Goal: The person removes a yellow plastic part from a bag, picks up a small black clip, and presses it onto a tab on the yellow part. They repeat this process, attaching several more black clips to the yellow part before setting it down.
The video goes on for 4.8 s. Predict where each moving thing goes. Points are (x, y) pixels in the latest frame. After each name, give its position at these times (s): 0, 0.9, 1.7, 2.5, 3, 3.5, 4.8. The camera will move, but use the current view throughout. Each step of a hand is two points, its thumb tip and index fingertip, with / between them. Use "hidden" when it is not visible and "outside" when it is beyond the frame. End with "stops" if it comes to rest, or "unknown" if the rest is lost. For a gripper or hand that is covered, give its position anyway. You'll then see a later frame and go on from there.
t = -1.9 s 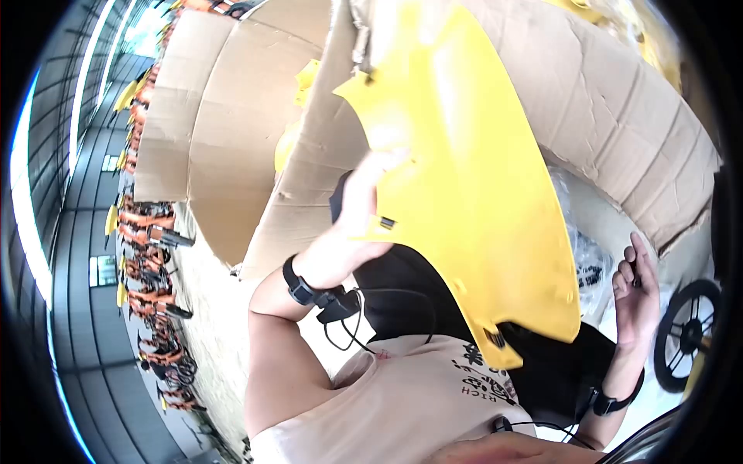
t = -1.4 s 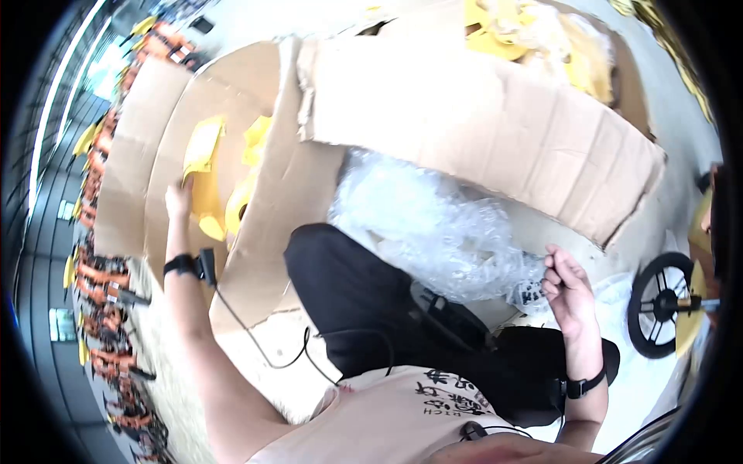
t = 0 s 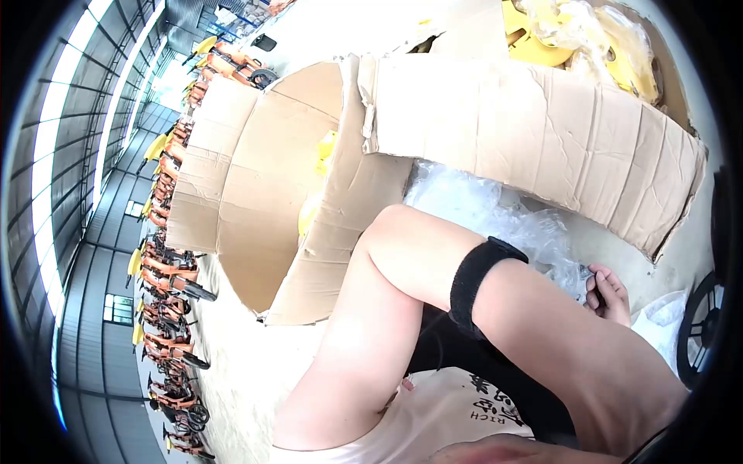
left hand: (601, 436)/(632, 428) (609, 435)/(631, 426) (577, 435)/(597, 433) (581, 427)/(599, 426) (600, 408)/(617, 409) (662, 71)/(660, 66) unknown
right hand: (599, 270)/(591, 264) (600, 272)/(591, 266) (600, 275)/(592, 270) (600, 273)/(592, 268) (607, 267)/(598, 262) (607, 263)/(600, 258) (624, 252)/(616, 240)

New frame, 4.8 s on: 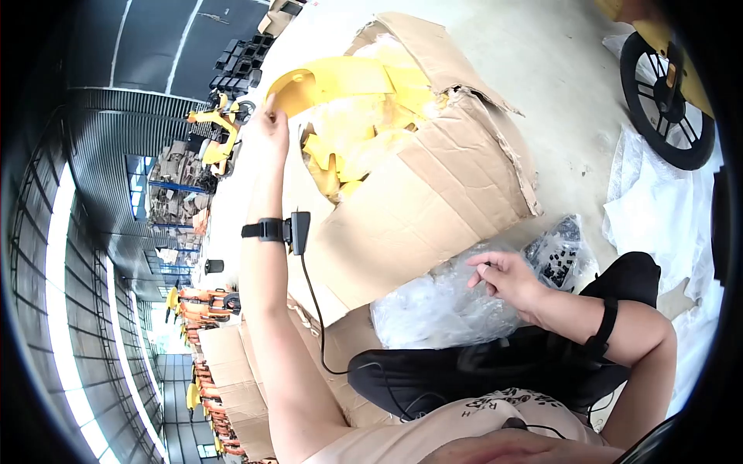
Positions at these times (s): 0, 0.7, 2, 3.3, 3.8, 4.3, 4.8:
yellow plastic panel: (331, 81) (422, 349) (439, 295) (446, 320) (449, 317) (454, 324) (450, 325)
left hand: (280, 109)/(275, 94) (404, 326)/(419, 320) (441, 322)/(435, 292) (448, 348)/(417, 298) (456, 349)/(416, 299) (453, 351)/(426, 298) (448, 353)/(427, 298)
right hand: (480, 266)/(468, 265) (457, 299)/(474, 316) (458, 320)/(462, 335) (461, 293)/(452, 297) (470, 282)/(461, 277) (472, 283)/(465, 285) (470, 291)/(467, 294)

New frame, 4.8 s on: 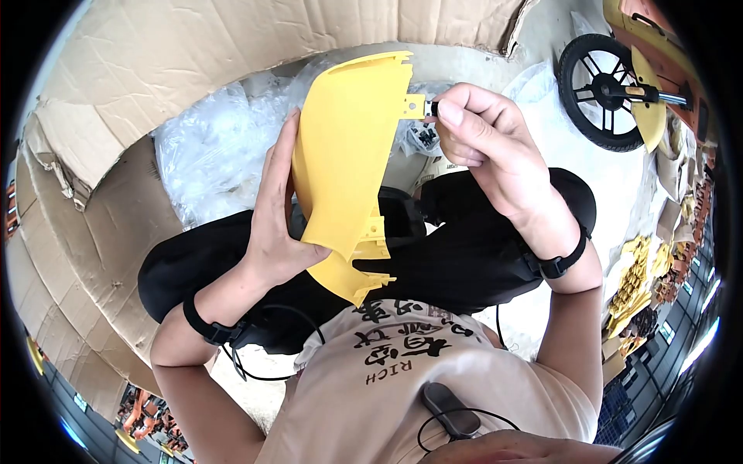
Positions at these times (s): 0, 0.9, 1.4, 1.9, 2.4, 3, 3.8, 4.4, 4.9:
yellow plastic panel: (346, 172) (364, 171) (353, 172) (342, 173) (324, 165) (317, 170) (316, 164) (321, 164) (325, 167)
small black clip: (433, 108) (423, 117) (420, 106) (404, 93) (378, 69) (352, 63) (383, 70) hidden hidden
small black clip: hidden hidden hidden hidden (420, 128) (405, 154) (383, 192) (379, 193) (378, 198)
left hand: (346, 233)/(291, 108) (349, 224)/(338, 116) (337, 222)/(318, 106) (324, 213)/(308, 105) (312, 202)/(283, 101) (318, 182)/(274, 99) (332, 208)/(247, 106) (337, 202)/(252, 106) (326, 184)/(272, 106)
right hand: (451, 108)/(427, 113) (436, 115)/(421, 120) (444, 105)/(417, 112) (429, 102)/(386, 113) (436, 101)/(384, 115) (421, 127)/(378, 131) (398, 185)/(376, 186) (393, 183)/(390, 196) (391, 194)/(390, 204)

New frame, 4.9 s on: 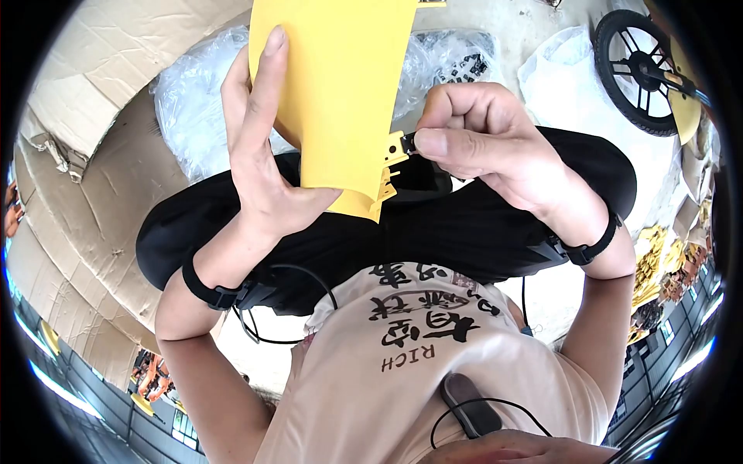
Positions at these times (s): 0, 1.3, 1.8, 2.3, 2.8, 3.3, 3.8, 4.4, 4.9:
yellow plastic panel: (339, 102) (334, 123) (333, 151) (332, 138) (334, 138) (329, 135) (326, 138) (334, 151) (342, 156)
small black clip: hidden (380, 10) (351, 17) (334, 0) outside outside (334, 4) (343, 12) (349, 19)
small black clip: (409, 143) (366, 94) (344, 57) (328, 42) (331, 39) hidden hidden hidden hidden
small black clip: hidden (444, 104) (440, 114) (439, 99) (437, 89) (444, 75) (432, 95) (418, 119) (399, 124)
small black clip: hidden hidden hidden (450, 117) (448, 127) (454, 123) (453, 139) (457, 149) (454, 159)
left hand: (341, 125)/(269, 27) (336, 112)/(308, 47) (305, 91)/(306, 67) (293, 80)/(297, 61) (291, 77)/(299, 59) (280, 67)/(309, 65) (270, 66)/(304, 63) (281, 67)/(319, 72) (291, 71)/(326, 74)
right hand: (428, 138)/(423, 151) (457, 102)/(399, 60) (446, 89)/(396, 62) (448, 85)/(396, 54) (454, 67)/(394, 63) (445, 68)/(395, 57) (438, 81)/(404, 101) (419, 97)/(395, 114) (411, 110)/(386, 122)

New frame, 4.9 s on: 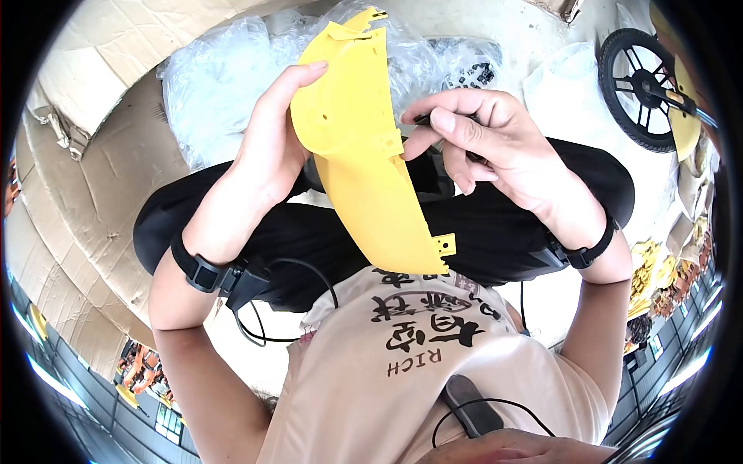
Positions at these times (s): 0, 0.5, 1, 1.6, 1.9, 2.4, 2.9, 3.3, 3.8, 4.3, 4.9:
yellow plastic panel: (360, 148) (362, 149) (363, 152) (366, 164) (359, 159) (357, 161) (349, 141) (340, 129) (320, 116) (324, 121) (328, 122)
small black clip: (380, 15) (383, 16) (391, 25) (399, 35) (388, 31) (386, 36) hidden hidden hidden hidden hidden
small black clip: (424, 119) (423, 125) (416, 138) (404, 149) (396, 154) (378, 159) (362, 120) (332, 90) (304, 80) (308, 84) (309, 84)
small black clip: (475, 157) hidden hidden hidden hidden hidden (461, 91) (448, 88) (436, 139) (436, 154) (435, 166)
left hand: (319, 58)/(349, 67) (322, 59)/(351, 69) (331, 63)/(359, 74) (332, 73)/(364, 89) (328, 73)/(361, 85) (325, 78)/(358, 89) (291, 62)/(323, 64) (270, 57)/(304, 57) (244, 54)/(272, 46) (246, 57)/(277, 50) (252, 55)/(280, 49)
right hand: (438, 107)/(410, 117) (439, 111)/(414, 120) (437, 137)/(424, 145) (423, 146)/(410, 148) (411, 152)/(414, 156) (395, 156)/(392, 158) (456, 88)/(410, 73) (462, 86)/(424, 66) (452, 133)/(431, 122) (452, 147)/(438, 136) (450, 157)/(439, 148)

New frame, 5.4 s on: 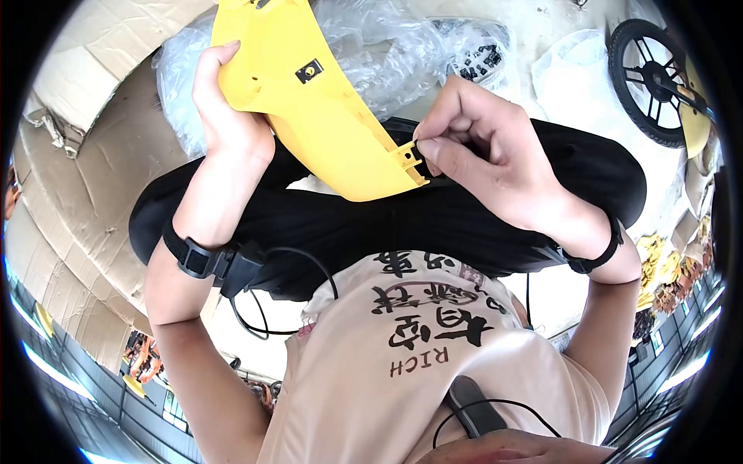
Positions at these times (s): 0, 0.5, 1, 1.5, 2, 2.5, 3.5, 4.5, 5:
yellow plastic panel: (309, 99) (319, 100) (322, 110) (357, 132) (44, 249) (96, 244) hidden hidden hidden
small black clip: hidden hidden hidden (301, 24) (56, 342) hidden hidden hidden hidden
small black clip: (309, 72) (312, 73) (302, 73) (397, 96) (66, 240) hidden hidden hidden hidden
small black clip: (417, 151) (416, 164) (404, 181) (482, 169) hidden hidden hidden hidden hidden
small black clip: hidden hidden hidden hidden (525, 8) (585, 58) (475, 19) outside outside
left hand: (232, 37)/(256, 28) (241, 37)/(266, 30) (240, 49)/(275, 38) (277, 84)/(302, 59) (46, 338)/(30, 292) (91, 263)/(93, 257) unknown
right hand: (432, 143)/(433, 138) (423, 149)/(416, 144) (415, 177)/(391, 172) (485, 45)/(463, 18) outside (623, 52)/outside (490, 13)/outside outside outside

